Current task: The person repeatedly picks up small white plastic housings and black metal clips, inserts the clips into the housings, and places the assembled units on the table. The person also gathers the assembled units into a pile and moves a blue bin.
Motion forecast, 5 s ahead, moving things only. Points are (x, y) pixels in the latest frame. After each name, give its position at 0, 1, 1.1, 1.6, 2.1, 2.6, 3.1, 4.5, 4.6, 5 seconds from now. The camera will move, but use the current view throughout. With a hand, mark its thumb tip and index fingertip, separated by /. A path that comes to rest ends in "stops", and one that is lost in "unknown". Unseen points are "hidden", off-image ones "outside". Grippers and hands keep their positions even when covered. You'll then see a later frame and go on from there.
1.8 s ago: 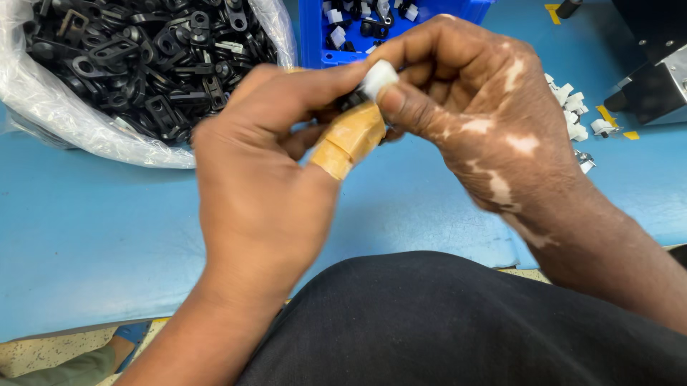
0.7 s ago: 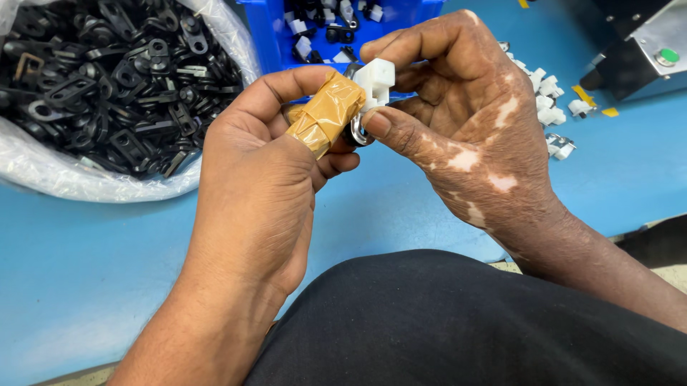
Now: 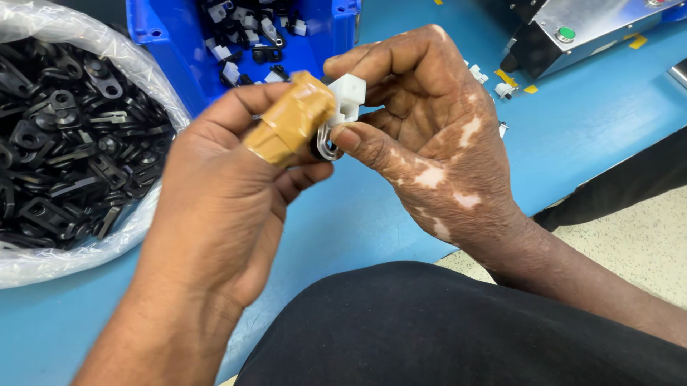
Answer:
white plastic housing with metal tab: (345, 99) (390, 69) (388, 74) (405, 71) (355, 100) (305, 134) (274, 204) (278, 209) (289, 202) (325, 205)
black oval clip: (325, 131) (356, 92) (363, 98) (364, 86) (332, 95) (283, 110) (270, 163) (206, 241) (213, 236) (236, 208)
left hand: (303, 122)/(304, 97) (326, 65)/(322, 47) (350, 79)/(333, 50) (306, 67)/(307, 52) (297, 104)/(276, 28) (254, 124)/(243, 87) (253, 164)/(230, 116) (195, 254)/(211, 213) (216, 260)/(223, 219) (220, 203)/(227, 175)
right hand: (342, 137)/(365, 78) (366, 103)/(416, 54) (365, 103)/(419, 59) (378, 105)/(392, 71) (329, 117)/(341, 72) (300, 171)/(334, 122) (245, 257)/(286, 160) (267, 228)/(271, 206) (278, 220)/(286, 198) (310, 224)/(314, 203)

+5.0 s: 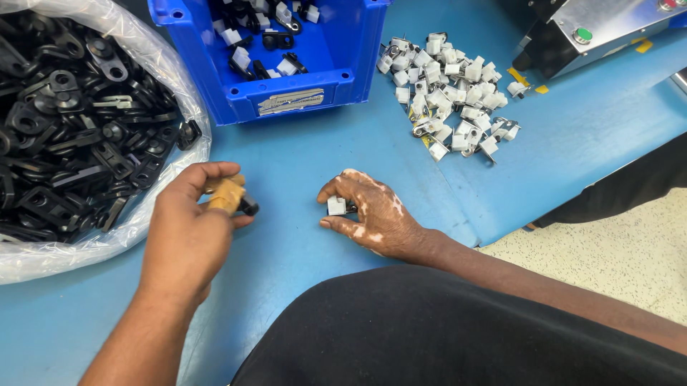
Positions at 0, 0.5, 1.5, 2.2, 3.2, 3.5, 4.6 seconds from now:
white plastic housing with metal tab: (337, 206) (333, 195) (334, 198) (328, 206) (291, 173) (299, 138) (342, 119)
black oval clip: (246, 205) (253, 214) (253, 219) (111, 132) hidden hidden hidden
black oval clip: hidden hidden hidden hidden (258, 167) (300, 173) (316, 122)
left hand: (231, 198)/(238, 170) (240, 225)/(258, 190) (254, 213)/(259, 194) (107, 144)/(93, 117) (247, 185)/(275, 170) (269, 176)/(267, 139) (292, 139)/(275, 93)
right hand: (321, 225)/(326, 203) (319, 203)/(323, 194) (318, 205)/(323, 196) (313, 213)/(316, 206) (308, 183)/(287, 155) (308, 162)/(291, 123) (314, 171)/(354, 85)

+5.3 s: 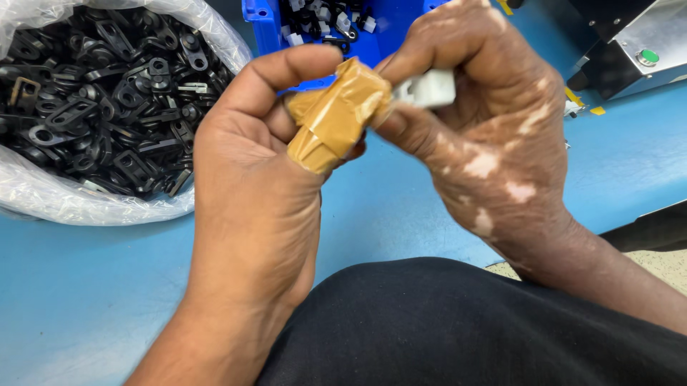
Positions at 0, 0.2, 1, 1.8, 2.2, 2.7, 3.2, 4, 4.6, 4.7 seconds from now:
white plastic housing with metal tab: (426, 89) (425, 88) (377, 112) (395, 120) (361, 200) hidden hidden hidden hidden hidden
black oval clip: (391, 94) (374, 95) (357, 88) (390, 99) hidden hidden hidden hidden hidden hidden
left hand: (348, 102)/(330, 61) (341, 94)/(323, 56) (328, 86)/(316, 50) (352, 130)/(350, 66) (316, 174)/(329, 169) (192, 161)/(189, 153) (309, 170)/(302, 150) (371, 173)/(364, 156) (382, 166)/(378, 153) (381, 167)/(376, 155)
right hand: (373, 125)/(397, 83) (381, 110)/(400, 76) (374, 153)/(412, 99) (373, 175)/(425, 98) (370, 225)/(362, 181) (422, 157)/(443, 124) (457, 133)/(497, 105) (444, 59)/(431, 33) (439, 99)/(432, 82) (459, 88)/(452, 72)

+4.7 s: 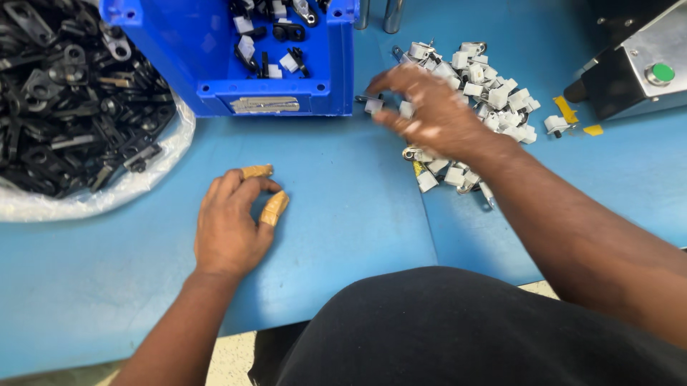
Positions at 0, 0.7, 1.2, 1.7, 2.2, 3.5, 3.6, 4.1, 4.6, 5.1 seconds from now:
pile of white plastic housings: (470, 113) (461, 134) (464, 138) (464, 136) (437, 158) (407, 173) (383, 182) (352, 194) (415, 187) (396, 161)
left hand: (277, 205)/(273, 191) (350, 174)/(321, 148) (426, 163)/(381, 96) (418, 161)/(369, 92) (366, 201)/(320, 155) (418, 188)/(428, 118) (404, 196)/(406, 124) (381, 216)/(331, 143) (490, 151)/(517, 52) (493, 134)/(496, 85)
right hand: (381, 120)/(378, 99) (397, 72)/(409, 54) (398, 97)/(409, 71) (376, 119)/(390, 101) (410, 114)/(406, 97) (430, 198)/(441, 132) (404, 209)/(409, 137) (389, 210)/(346, 154) (524, 161)/(558, 62) (495, 126)/(512, 78)

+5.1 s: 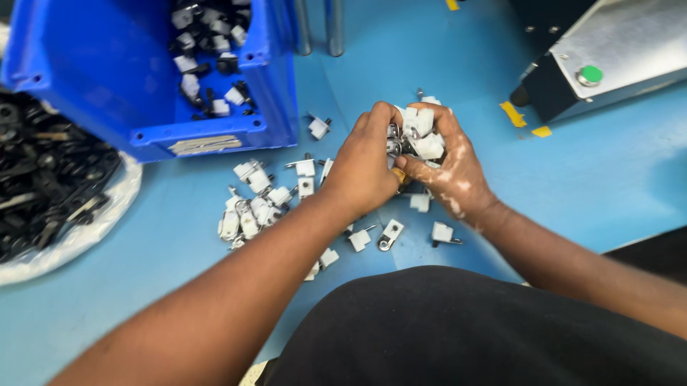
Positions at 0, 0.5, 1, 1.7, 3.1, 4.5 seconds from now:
pile of white plastic housings: (311, 198) (277, 220) (267, 219) (298, 234) (247, 234) (181, 254)
left hand: (402, 165)/(394, 118) (239, 252)/(189, 202) (377, 264)/(383, 198) (310, 207)/(303, 175) (266, 328)/(221, 245) outside
right hand: (394, 160)/(409, 110) (308, 207)/(306, 164) (372, 187)/(370, 162) (336, 178)/(316, 185) (269, 208)/(283, 191) (184, 289)/(245, 209)

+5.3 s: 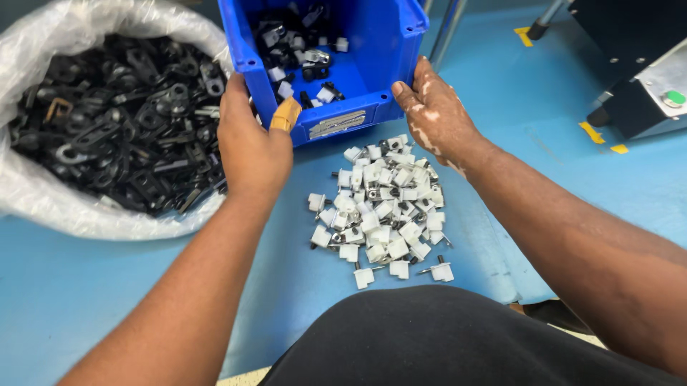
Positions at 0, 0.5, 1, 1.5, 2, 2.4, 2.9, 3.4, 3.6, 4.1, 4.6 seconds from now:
pile of white plastic housings: (381, 209) (381, 209) (384, 208) (377, 194) (357, 195) (337, 194) (331, 196) (332, 195) (333, 194) (329, 194) (320, 205)
blue plastic bin: (322, 62) (322, 81) stops
left hand: (292, 102)/(248, 67) (253, 133)/(218, 86) (386, 303)/(354, 203) (383, 279)/(386, 209) (388, 271)/(415, 264) (381, 269)/(392, 261) (372, 272)/(385, 261) (375, 273)/(387, 261) (379, 272)/(387, 260) (386, 276)/(384, 259) (362, 293)/(369, 263)
right hand: (393, 82)/(393, 58) (399, 140)/(418, 101) (389, 216)/(424, 167) (417, 158)/(431, 130) (380, 142)/(395, 131) (366, 155)/(370, 149) (368, 162)/(370, 152) (370, 162)/(370, 151) (369, 162)/(371, 150) (367, 162)/(369, 149) (362, 184)/(362, 168)

